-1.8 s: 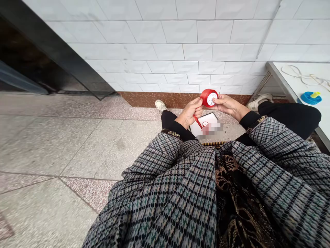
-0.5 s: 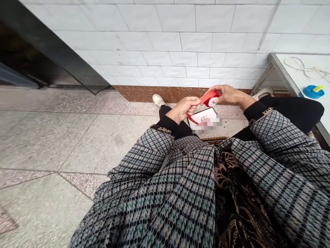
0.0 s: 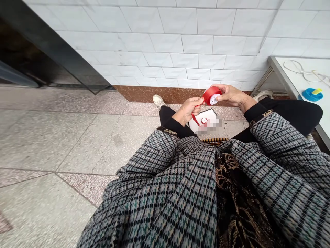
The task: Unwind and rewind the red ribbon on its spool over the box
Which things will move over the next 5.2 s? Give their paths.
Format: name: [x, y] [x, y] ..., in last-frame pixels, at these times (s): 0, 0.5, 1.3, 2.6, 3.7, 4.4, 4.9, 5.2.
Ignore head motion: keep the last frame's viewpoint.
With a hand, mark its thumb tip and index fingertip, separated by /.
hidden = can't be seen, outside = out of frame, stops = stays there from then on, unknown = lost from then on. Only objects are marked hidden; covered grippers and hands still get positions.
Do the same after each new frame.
red ribbon spool with white core: [212, 96] [212, 95] [210, 102] [210, 92] [214, 94] [212, 92] [209, 95] [209, 104]
red ribbon strand: [195, 119] [198, 118] [191, 120] [198, 117] [196, 121] [197, 120] [194, 119] [190, 123]
left hand: [206, 99]/[200, 103] [205, 98]/[206, 93] [204, 103]/[201, 102] [206, 92]/[200, 97] [203, 97]/[201, 101] [206, 96]/[205, 94] [205, 99]/[203, 97] [205, 105]/[202, 103]
right hand: [214, 102]/[209, 92] [215, 98]/[208, 90] [210, 108]/[204, 100] [213, 94]/[208, 91] [214, 98]/[210, 90] [215, 93]/[208, 90] [212, 95]/[206, 94] [210, 109]/[204, 101]

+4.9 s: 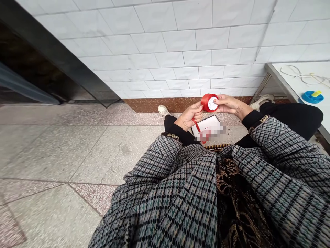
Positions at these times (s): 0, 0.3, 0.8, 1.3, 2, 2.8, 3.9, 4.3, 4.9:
red ribbon spool with white core: [210, 103] [210, 111] [215, 101] [214, 99] [210, 99] [213, 97] [205, 94] [202, 103] [213, 91]
red ribbon strand: [197, 126] [193, 130] [198, 127] [202, 125] [204, 125] [197, 126] [197, 121] [190, 128] [199, 114]
left hand: [206, 106]/[204, 105] [207, 112]/[203, 110] [206, 104]/[203, 109] [208, 102]/[203, 107] [205, 104]/[203, 105] [202, 102]/[198, 108] [203, 92]/[197, 100] [200, 103]/[194, 107] [207, 92]/[201, 97]
right hand: [213, 103]/[207, 101] [212, 115]/[206, 108] [213, 104]/[212, 99] [211, 101]/[213, 98] [207, 98]/[208, 97] [212, 102]/[210, 97] [203, 93]/[205, 95] [201, 108]/[198, 101] [210, 92]/[211, 89]

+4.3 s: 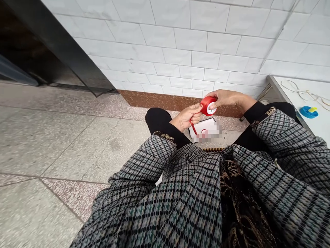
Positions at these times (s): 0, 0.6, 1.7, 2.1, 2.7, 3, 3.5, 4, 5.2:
red ribbon spool with white core: [209, 105] [218, 95] [211, 93] [209, 97] [212, 97] [211, 96] [212, 96] [212, 97] [210, 105]
red ribbon strand: [194, 128] [202, 116] [202, 109] [199, 111] [199, 109] [199, 109] [199, 109] [201, 110] [197, 117]
left hand: [207, 105]/[200, 108] [213, 95]/[206, 99] [209, 93]/[207, 95] [207, 98]/[203, 101] [206, 97]/[202, 102] [207, 94]/[202, 101] [207, 94]/[202, 102] [205, 93]/[202, 100] [209, 104]/[206, 105]
right hand: [208, 110]/[205, 103] [216, 96]/[216, 93] [212, 90]/[211, 94] [209, 96]/[207, 94] [212, 97]/[210, 96] [211, 95]/[208, 95] [214, 95]/[209, 96] [213, 97]/[209, 96] [210, 108]/[207, 104]

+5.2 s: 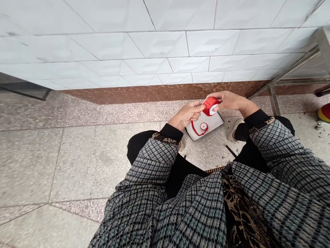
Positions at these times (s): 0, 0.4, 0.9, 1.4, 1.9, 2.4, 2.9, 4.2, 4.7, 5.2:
red ribbon spool with white core: [211, 106] [215, 97] [212, 95] [212, 92] [209, 92] [210, 108] [214, 100] [210, 100] [212, 105] [255, 72]
red ribbon strand: [194, 130] [196, 122] [197, 120] [202, 122] [201, 122] [196, 128] [196, 123] [196, 122] [196, 123] [209, 105]
left hand: [210, 106]/[204, 106] [206, 98]/[199, 107] [206, 95]/[200, 106] [207, 95]/[200, 103] [207, 96]/[205, 93] [207, 109]/[202, 110] [206, 102]/[201, 109] [208, 102]/[205, 101] [208, 104]/[205, 106] [200, 128]/[201, 122]
right hand: [211, 112]/[206, 104] [216, 101]/[211, 95] [215, 98]/[208, 91] [216, 92]/[211, 88] [212, 92]/[208, 89] [210, 112]/[204, 104] [213, 104]/[209, 95] [213, 99]/[206, 95] [211, 113]/[204, 98] [256, 67]/[258, 62]

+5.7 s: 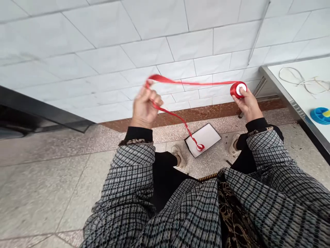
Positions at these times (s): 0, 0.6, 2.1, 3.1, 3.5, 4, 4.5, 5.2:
red ribbon spool with white core: [239, 90] [219, 100] [210, 120] [205, 118] [205, 119] [208, 117] [206, 115] [204, 113]
red ribbon strand: [170, 81] [184, 117] [174, 135] [187, 136] [187, 136] [185, 137] [186, 137] [186, 140]
right hand: [237, 87]/[241, 86] [217, 101]/[216, 94] [208, 125]/[202, 117] [205, 122]/[197, 116] [204, 124]/[197, 115] [206, 124]/[203, 114] [204, 123]/[203, 112] [202, 119]/[202, 109]

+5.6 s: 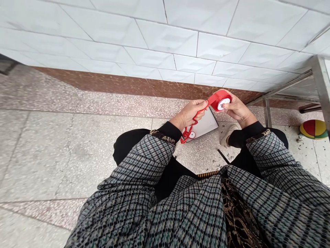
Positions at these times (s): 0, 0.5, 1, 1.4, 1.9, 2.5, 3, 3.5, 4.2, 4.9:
red ribbon spool with white core: [221, 101] [219, 102] [213, 106] [211, 121] [216, 108] [214, 105] [217, 101] [218, 97] [205, 104] [214, 95]
red ribbon strand: [188, 132] [190, 133] [188, 133] [188, 135] [186, 132] [187, 133] [188, 139] [191, 145] [185, 140] [189, 136]
left hand: [213, 100]/[205, 109] [213, 102]/[207, 105] [210, 104]/[203, 106] [212, 120]/[206, 119] [208, 108]/[198, 113] [208, 101]/[200, 110] [212, 99]/[201, 107] [217, 93]/[205, 102] [204, 101]/[193, 103] [209, 93]/[202, 104]
right hand: [220, 107]/[217, 95] [218, 107]/[211, 90] [213, 109]/[207, 100] [215, 127]/[207, 116] [216, 115]/[211, 106] [217, 107]/[211, 102] [221, 105]/[215, 100] [217, 97]/[216, 94] [206, 111]/[199, 99] [216, 97]/[212, 93]

